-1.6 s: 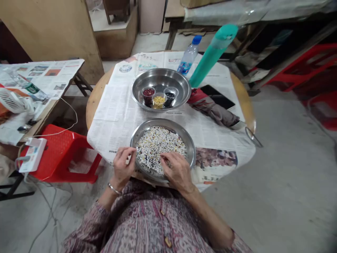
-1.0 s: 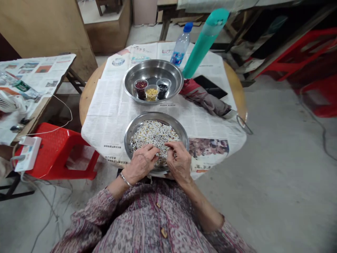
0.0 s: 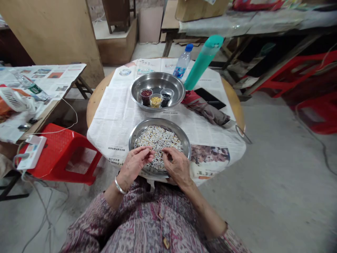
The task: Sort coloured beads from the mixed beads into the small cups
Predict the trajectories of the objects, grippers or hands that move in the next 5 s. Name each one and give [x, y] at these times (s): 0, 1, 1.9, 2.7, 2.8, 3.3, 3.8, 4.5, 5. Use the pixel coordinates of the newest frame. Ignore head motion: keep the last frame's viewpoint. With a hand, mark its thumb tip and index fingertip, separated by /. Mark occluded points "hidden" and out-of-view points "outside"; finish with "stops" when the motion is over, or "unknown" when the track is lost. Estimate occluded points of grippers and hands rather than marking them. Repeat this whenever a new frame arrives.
left hand: [151, 149]/[152, 149] [148, 156]/[149, 151] [143, 140]/[144, 141] [142, 142]/[145, 140] [142, 142]/[144, 140] [143, 140]/[143, 140] [141, 138]/[144, 139] [144, 141]/[145, 139] [145, 141]/[145, 140]

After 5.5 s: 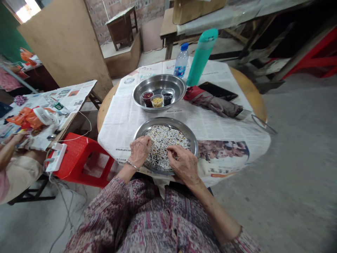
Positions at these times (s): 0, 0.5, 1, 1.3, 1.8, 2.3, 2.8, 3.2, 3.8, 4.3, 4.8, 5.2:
left hand: [149, 141]/[150, 142] [148, 140]/[149, 141] [147, 139]/[149, 141] [144, 139]/[148, 142] [137, 141]/[139, 143] [140, 147]/[144, 147] [145, 141]/[148, 141] [148, 136]/[150, 134] [148, 137]/[150, 136] [150, 138]/[152, 136] stops

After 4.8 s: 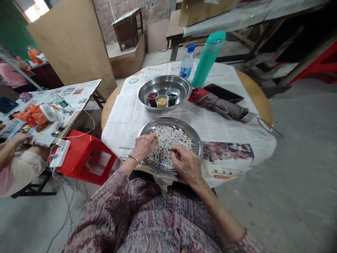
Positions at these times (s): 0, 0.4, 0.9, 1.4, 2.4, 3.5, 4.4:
left hand: [154, 139]/[156, 138] [153, 138]/[155, 138] [150, 146]/[151, 144] [154, 146]/[150, 143] [153, 146]/[154, 148] [140, 140]/[142, 142] [140, 141]/[142, 142]
right hand: [173, 151]/[169, 151] [173, 152]/[169, 151] [173, 151]/[169, 150] [173, 151]/[169, 151] [177, 150]/[173, 149] [157, 157]/[157, 154] [158, 156]/[157, 158]

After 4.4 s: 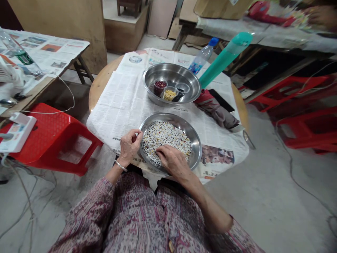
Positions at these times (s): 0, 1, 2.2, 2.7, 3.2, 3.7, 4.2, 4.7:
right hand: [157, 153]/[155, 154] [159, 150]/[156, 153] [180, 110]/[179, 115] [178, 85]/[179, 88] [192, 97]/[192, 101] [169, 127]/[168, 131] [167, 131]/[167, 132] [169, 130]/[170, 132]

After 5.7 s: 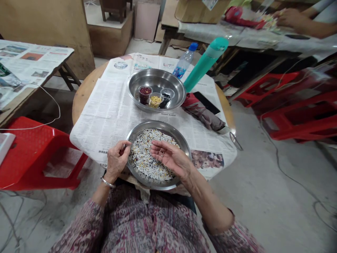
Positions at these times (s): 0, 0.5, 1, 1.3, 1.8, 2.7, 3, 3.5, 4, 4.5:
small bunch of dark red beads: [161, 152] [160, 152] [160, 152] hidden hidden [164, 150] [166, 144] [163, 120] [157, 115] [165, 103]
right hand: [157, 141]/[153, 143] [159, 151]/[154, 144] [158, 154]/[153, 145] [156, 153]/[149, 145] [158, 155]/[144, 148] [163, 150]/[159, 141] [164, 147]/[162, 135] [160, 117]/[159, 109] [158, 106]/[154, 105] [169, 90]/[162, 92]

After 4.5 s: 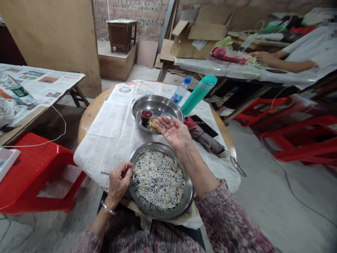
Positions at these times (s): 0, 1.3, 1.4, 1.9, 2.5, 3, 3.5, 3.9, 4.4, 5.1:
small bunch of dark red beads: [167, 127] [160, 112] [157, 108] hidden hidden hidden hidden hidden hidden hidden
few small coloured beads: hidden hidden hidden hidden hidden hidden hidden [152, 167] [154, 146] hidden
left hand: [131, 168]/[133, 169] [131, 169]/[134, 169] [131, 169]/[134, 169] [131, 169]/[134, 170] [131, 168]/[133, 168] [130, 168]/[130, 165] [155, 171]/[157, 168] [153, 157]/[158, 158] [157, 136]/[161, 136] [168, 108]/[170, 114]
right hand: [171, 116]/[164, 118] [165, 101]/[158, 104] [162, 95]/[155, 100] [158, 90]/[149, 99] [167, 137]/[165, 139] [178, 176]/[174, 172] [183, 177]/[180, 171] [185, 177]/[180, 173] stops

